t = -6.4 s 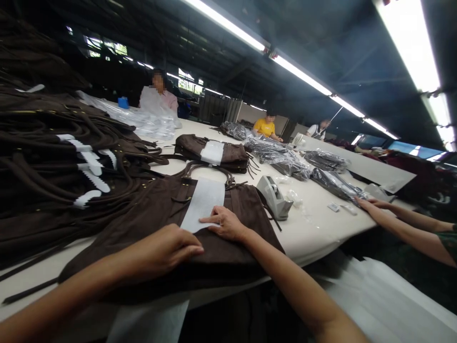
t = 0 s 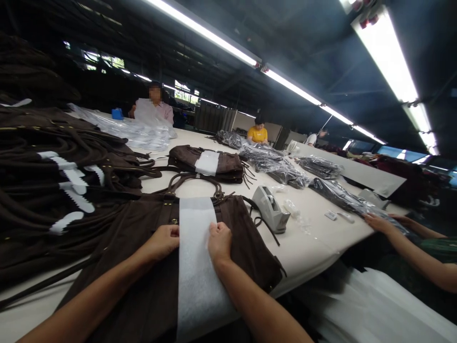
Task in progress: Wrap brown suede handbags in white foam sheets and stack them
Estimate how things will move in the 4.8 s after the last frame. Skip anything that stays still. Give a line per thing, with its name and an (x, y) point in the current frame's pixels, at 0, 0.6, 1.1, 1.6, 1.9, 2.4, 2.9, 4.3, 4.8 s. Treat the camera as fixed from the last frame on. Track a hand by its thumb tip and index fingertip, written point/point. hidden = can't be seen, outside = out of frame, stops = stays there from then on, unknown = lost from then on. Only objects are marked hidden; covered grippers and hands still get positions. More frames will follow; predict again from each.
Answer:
brown suede handbag: (182, 262) (182, 262) (182, 262) (182, 262) (182, 262) (182, 262) (182, 262) (170, 256) (186, 245)
white foam sheet: (197, 255) (195, 258) (196, 258) (192, 243) (198, 263) (199, 262) (202, 264) (188, 265) (188, 250)
right hand: (213, 224)/(210, 232) (212, 228)/(213, 228) (212, 228)/(211, 230) (210, 227)/(208, 226) (222, 230)/(216, 232) (202, 246)/(216, 254) (219, 247)/(222, 254) (254, 283)/(264, 263) (268, 278)/(264, 277)

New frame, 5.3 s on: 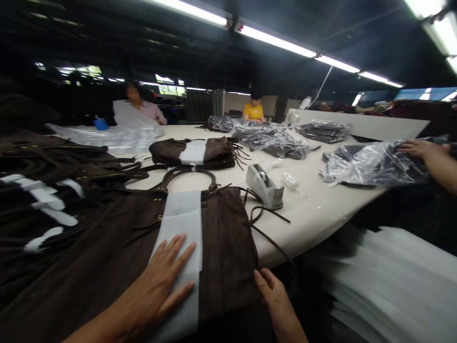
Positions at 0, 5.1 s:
brown suede handbag: (157, 267) (170, 253)
left hand: (186, 285)/(194, 247) (192, 274)/(198, 247)
right hand: (254, 271)/(249, 279) (288, 201)/(287, 208)

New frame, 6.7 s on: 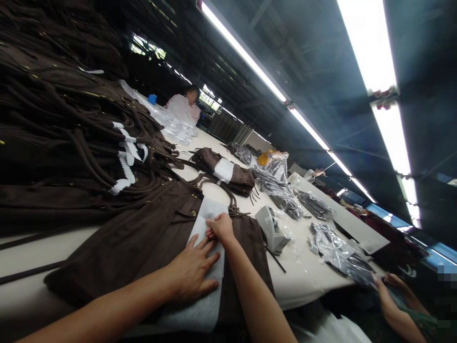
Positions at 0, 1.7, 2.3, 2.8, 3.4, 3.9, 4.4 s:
right hand: (204, 221)/(210, 219) (284, 230)/(286, 236) unknown

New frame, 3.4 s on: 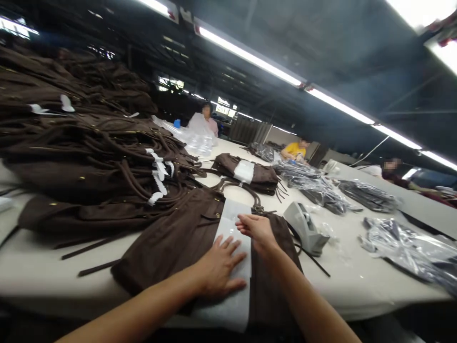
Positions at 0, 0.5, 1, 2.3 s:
brown suede handbag: (214, 257) (214, 257) (214, 257) (226, 250)
left hand: (246, 286)/(247, 254) (245, 286)/(247, 255) (247, 287)/(248, 256) (231, 288)/(248, 259)
right hand: (241, 216)/(241, 220) (228, 215)/(230, 214) (226, 222)/(228, 218) (278, 284)/(293, 264)

